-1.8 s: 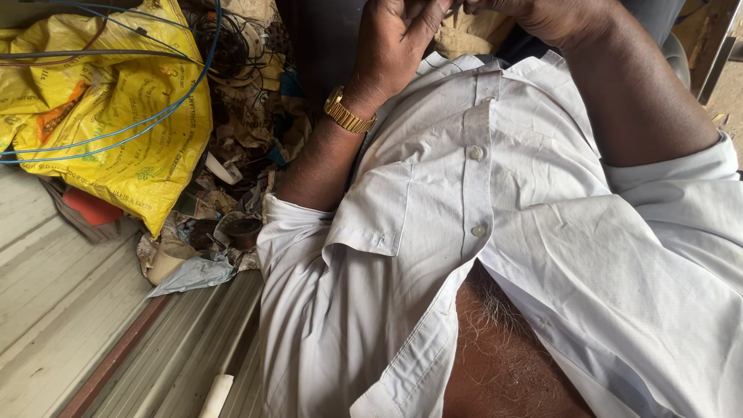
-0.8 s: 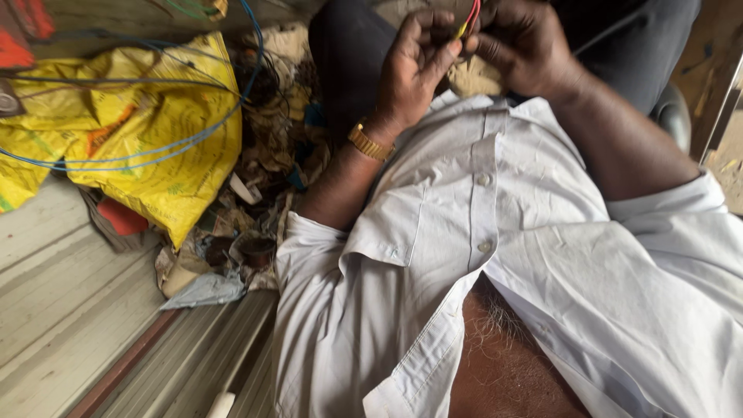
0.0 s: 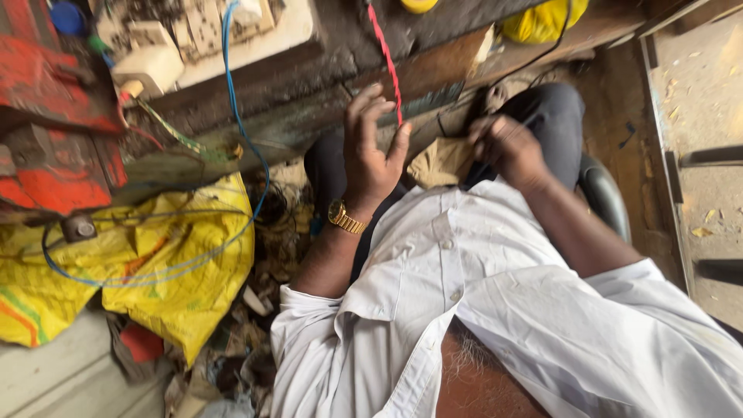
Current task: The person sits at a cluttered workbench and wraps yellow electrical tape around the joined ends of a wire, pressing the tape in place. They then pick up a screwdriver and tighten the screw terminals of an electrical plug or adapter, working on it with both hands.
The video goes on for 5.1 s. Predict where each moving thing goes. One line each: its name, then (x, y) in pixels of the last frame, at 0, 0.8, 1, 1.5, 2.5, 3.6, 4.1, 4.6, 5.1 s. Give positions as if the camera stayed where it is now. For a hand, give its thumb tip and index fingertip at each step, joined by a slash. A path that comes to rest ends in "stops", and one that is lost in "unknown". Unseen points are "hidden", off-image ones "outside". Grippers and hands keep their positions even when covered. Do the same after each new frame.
yellow electrical tape roll: (418, 3) outside (459, 64) (475, 146) (388, 304) (578, 274) (419, 279) hidden hidden
red twisted wire with spliced end: (388, 60) (413, 76) stops
left hand: (406, 125)/(391, 105) (427, 12)/outside (441, 95)/(441, 74) (462, 171)/(464, 156) (328, 327)/(354, 337) (437, 356)/(468, 368) (386, 320)/(417, 332) (378, 172)/(402, 155) (351, 195)/(369, 177)
right hand: (500, 120)/(477, 129) (492, 151)/(488, 146) (489, 148)/(486, 140) (491, 158)/(498, 126) (694, 224)/(716, 167) (607, 184)/(625, 147) (589, 178)/(604, 142) (537, 163)/(546, 132) (519, 159)/(525, 132)

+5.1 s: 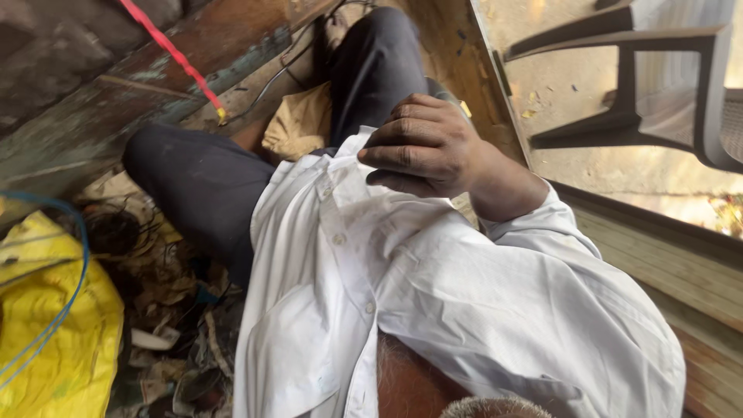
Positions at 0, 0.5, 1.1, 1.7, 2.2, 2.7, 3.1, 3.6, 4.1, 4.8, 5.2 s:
yellow electrical tape roll: hidden hidden hidden (268, 164) (269, 157) (271, 150) (288, 156) (296, 151) (251, 149) (170, 109) (179, 55)
red twisted wire with spliced end: (174, 52) (174, 52) (174, 52) (140, 22) (156, 29) (130, 24) stops
strip of yellow tape: hidden hidden hidden hidden hidden hidden hidden hidden (325, 102) (320, 112) (346, 92)
left hand: outside/(127, 384) (127, 345)/(135, 308) (145, 381)/(137, 347) (210, 132)/(212, 95) (211, 119)/(236, 99) (284, 177)/(253, 144) (305, 186)/(297, 159) (315, 183)/(280, 142) (280, 170)/(243, 143) (230, 135)/(197, 123) (253, 97)/(209, 72)
right hand: (367, 184)/(362, 156) (346, 182)/(334, 158) (353, 190)/(336, 168) (307, 180)/(292, 137) (304, 175)/(293, 164) (312, 156)/(307, 145) (319, 151)/(319, 145) (329, 134)/(331, 129) (381, 57)/(388, 54) (401, 99)/(414, 98) (426, 96)/(443, 93)

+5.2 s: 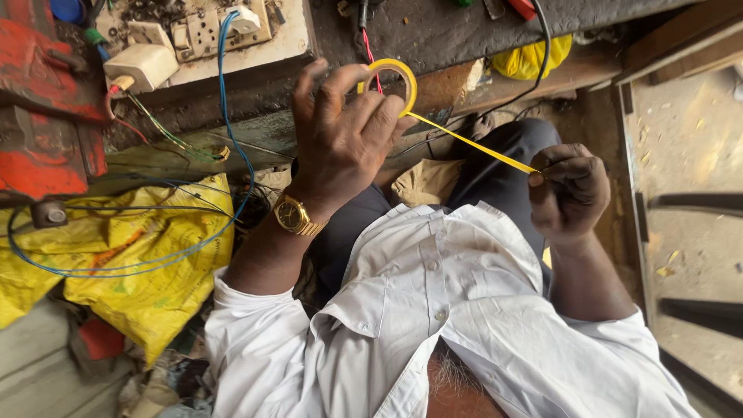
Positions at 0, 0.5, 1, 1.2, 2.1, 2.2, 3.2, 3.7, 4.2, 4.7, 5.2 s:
yellow electrical tape roll: (388, 88) (420, 97) (459, 108) (456, 118) (428, 119) (430, 128) (352, 63) hidden hidden hidden hidden
strip of yellow tape: (474, 144) (480, 144) hidden hidden (446, 182) (446, 191) (529, 160) (534, 169) (540, 160) (464, 151) (429, 188)
left hand: (415, 124)/(399, 101) (421, 127)/(429, 105) (455, 135)/(460, 112) (457, 144)/(466, 118) (438, 144)/(446, 129) (439, 151)/(442, 144) (377, 72)/(355, 24) unknown
right hand: (535, 172)/(551, 174) (516, 161)/(525, 151) (494, 154)/(513, 126) (471, 149)/(487, 121) (453, 162)/(452, 149) (453, 166)/(453, 153) (513, 151)/(516, 136) (532, 166)/(536, 151) (523, 159)/(533, 137) (443, 196)/(454, 152) (425, 226)/(413, 197)

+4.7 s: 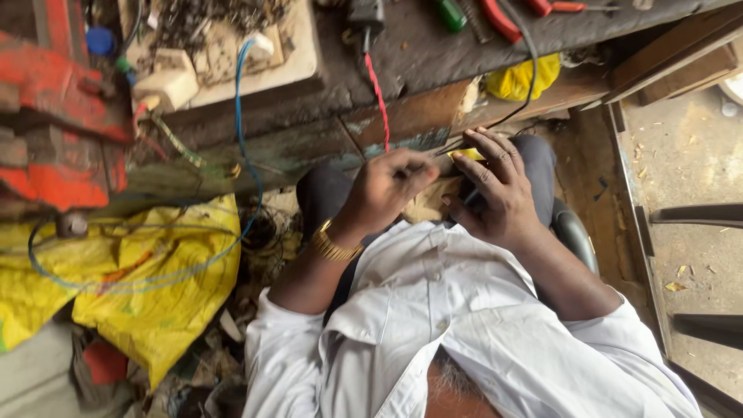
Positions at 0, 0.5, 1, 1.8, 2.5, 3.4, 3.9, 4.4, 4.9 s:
red twisted wire with spliced end: (381, 104) (381, 104) (381, 104) (387, 106) (384, 113) (404, 101) (404, 78) (413, 72) (415, 75)
strip of yellow tape: (466, 154) (434, 194) (443, 180) (430, 196) (393, 186) (442, 169) (479, 153) (496, 137) (508, 154)
left hand: (432, 175)/(431, 171) (412, 200)/(421, 204) (427, 228)/(422, 220) (390, 165)/(381, 155) (387, 175)/(385, 176) (432, 156)/(424, 133) (470, 132)/(468, 136) (498, 127)/(501, 118) (494, 133)/(497, 127)
right hand: (448, 198)/(457, 155) (431, 230)/(419, 202) (437, 226)/(428, 203) (433, 197)/(440, 192) (398, 183)/(390, 178) (445, 168)/(445, 162) (487, 159)/(492, 138) (487, 156)/(523, 123) (491, 150)/(520, 109)

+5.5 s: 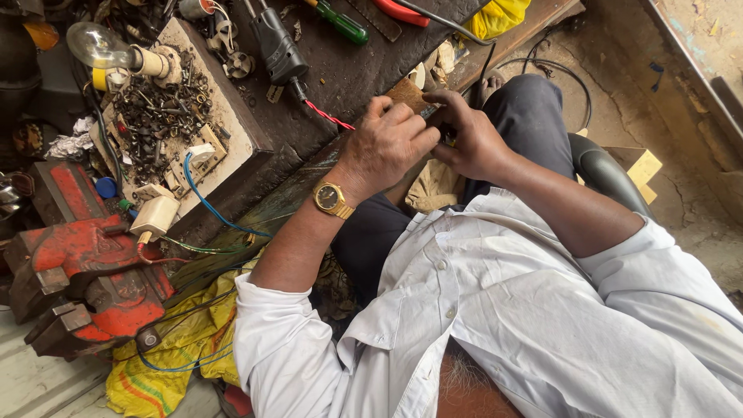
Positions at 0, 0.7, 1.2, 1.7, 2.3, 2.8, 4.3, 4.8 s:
red twisted wire with spliced end: (332, 118) (339, 112) (335, 108) (337, 103) (341, 105) (338, 106) (336, 111) (330, 117)
strip of yellow tape: hidden hidden (437, 136) (469, 150) (450, 135) (444, 132) (456, 140) (429, 136)
left hand: (428, 145)/(429, 136) (436, 141)/(443, 128) (427, 133)/(427, 125) (432, 113)/(429, 107) (439, 120)/(438, 108) (439, 121)/(437, 105) (429, 144)/(429, 137) (422, 147)/(415, 141)
right hand: (432, 150)/(428, 95) (439, 150)/(430, 105) (444, 141)/(439, 99) (475, 150)/(469, 138) (452, 118)/(429, 136) (443, 122)/(429, 142) (453, 115)/(439, 136) (444, 152)/(448, 122)

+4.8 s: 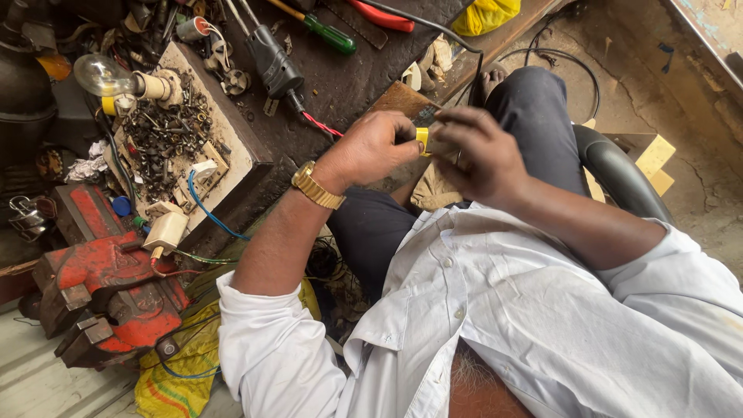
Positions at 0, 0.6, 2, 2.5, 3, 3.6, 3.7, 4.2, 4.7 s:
strip of yellow tape: (423, 139) (420, 129) (421, 155) (421, 155) (429, 160) (431, 125) (430, 126) (426, 123) (418, 126)
right hand: (438, 154)/(438, 125) (429, 169)/(416, 149) (435, 157)/(423, 139) (429, 162)/(420, 144) (437, 162)/(431, 152) (435, 118)/(431, 123) (436, 118)/(431, 122) (426, 118)/(422, 107) (429, 158)/(443, 94)

